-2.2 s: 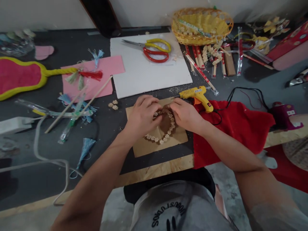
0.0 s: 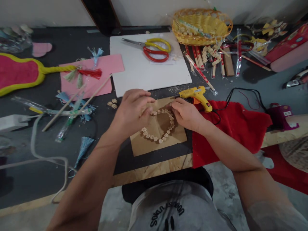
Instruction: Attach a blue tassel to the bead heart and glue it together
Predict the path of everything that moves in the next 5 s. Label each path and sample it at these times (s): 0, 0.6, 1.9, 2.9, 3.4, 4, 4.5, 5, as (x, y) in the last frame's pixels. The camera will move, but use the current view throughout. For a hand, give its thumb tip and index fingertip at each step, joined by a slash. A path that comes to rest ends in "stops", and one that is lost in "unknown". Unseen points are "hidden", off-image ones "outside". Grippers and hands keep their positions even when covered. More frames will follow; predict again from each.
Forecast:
left hand: (151, 107)/(154, 103) (140, 156)/(138, 147) (149, 168)/(146, 153) (143, 165)/(146, 152) (135, 141)/(137, 128) (137, 143)/(139, 130) (136, 143)/(137, 130) (147, 151)/(149, 139)
right hand: (174, 109)/(169, 112) (169, 111)/(165, 107) (160, 114)/(157, 109) (185, 133)/(180, 125) (177, 116)/(175, 113) (175, 112)/(174, 114) (176, 116)/(176, 117) (167, 142)/(165, 137)

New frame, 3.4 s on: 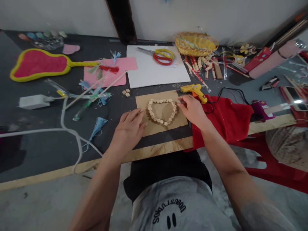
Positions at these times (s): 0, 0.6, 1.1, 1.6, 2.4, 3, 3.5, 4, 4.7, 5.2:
left hand: (144, 122)/(146, 112) (145, 124)/(146, 115) (144, 124)/(145, 115) (153, 131)/(156, 120) (159, 134)/(160, 123) (158, 134)/(160, 124) (158, 134)/(159, 123) (156, 130)/(153, 119) (157, 132)/(154, 121) (158, 134)/(155, 123)
right hand: (179, 104)/(177, 102) (177, 102)/(176, 103) (177, 105)/(178, 106) (170, 124)/(169, 120) (166, 125)/(165, 124) (166, 125)/(165, 123) (166, 126)/(165, 123) (166, 127)/(166, 123) (168, 124)/(165, 123) (168, 124)/(164, 123)

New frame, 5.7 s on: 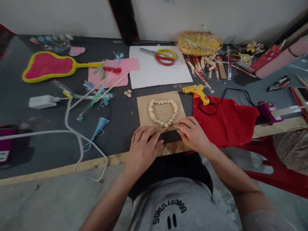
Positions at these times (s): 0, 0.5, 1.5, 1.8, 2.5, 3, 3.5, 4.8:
left hand: (160, 140)/(160, 132) (160, 142)/(161, 133) (149, 107)/(146, 91) (149, 107)/(148, 90) (163, 103)/(164, 99) (163, 104)/(164, 102) stops
right hand: (178, 129)/(173, 128) (173, 132)/(166, 128) (186, 119)/(180, 110) (185, 120)/(179, 111) (173, 106)/(175, 101) (178, 100)/(171, 99) (177, 103)/(174, 109) (179, 102)/(175, 109)

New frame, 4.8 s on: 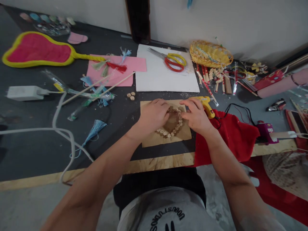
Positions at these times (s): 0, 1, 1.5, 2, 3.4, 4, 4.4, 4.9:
bead heart: (169, 122) (168, 122) (168, 121) (169, 122) (163, 120) stops
left hand: (167, 112)/(168, 111) (173, 119)/(175, 121) (174, 118)/(175, 118) (175, 120)/(176, 122) (145, 144)/(144, 130) (143, 144)/(145, 132) stops
right hand: (186, 113)/(180, 118) (186, 119)/(184, 119) (186, 118)/(183, 119) (186, 118)/(183, 119) (187, 125)/(184, 122) (179, 111)/(179, 111) (178, 111)/(178, 111) (178, 110)/(176, 111)

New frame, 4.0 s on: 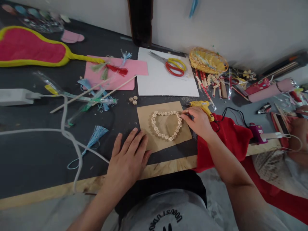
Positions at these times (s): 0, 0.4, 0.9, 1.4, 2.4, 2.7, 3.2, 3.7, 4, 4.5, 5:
left hand: (148, 149)/(149, 137) (148, 149)/(149, 137) (147, 150)/(149, 137) (148, 150)/(149, 137) (151, 150)/(149, 137) (152, 151)/(150, 138) (147, 155)/(145, 142) (146, 161)/(143, 146) (145, 165)/(142, 146) (149, 153)/(144, 138) (148, 153)/(143, 139)
right hand: (182, 115)/(181, 115) (181, 115)/(180, 115) (181, 114)/(178, 115) (183, 111)/(179, 112) (217, 131)/(210, 126) (216, 131)/(210, 131) (217, 128)/(215, 136) (218, 130)/(221, 142) (216, 131)/(219, 141) (212, 131)/(207, 134) (193, 141)/(189, 134)

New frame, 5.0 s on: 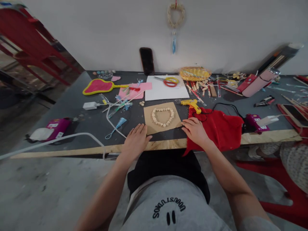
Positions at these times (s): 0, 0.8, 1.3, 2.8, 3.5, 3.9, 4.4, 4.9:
left hand: (148, 136)/(146, 127) (151, 134)/(149, 127) (153, 135)/(149, 126) (164, 138)/(164, 131) (163, 138)/(164, 131) (163, 138)/(164, 131) (140, 131)/(145, 122) (136, 121)/(143, 113)
right hand: (183, 127)/(180, 124) (181, 127)/(179, 124) (181, 127)/(179, 123) (165, 126)/(164, 124) (165, 126)/(164, 124) (166, 126)/(165, 121) (194, 108)/(193, 105) (193, 109)/(194, 106)

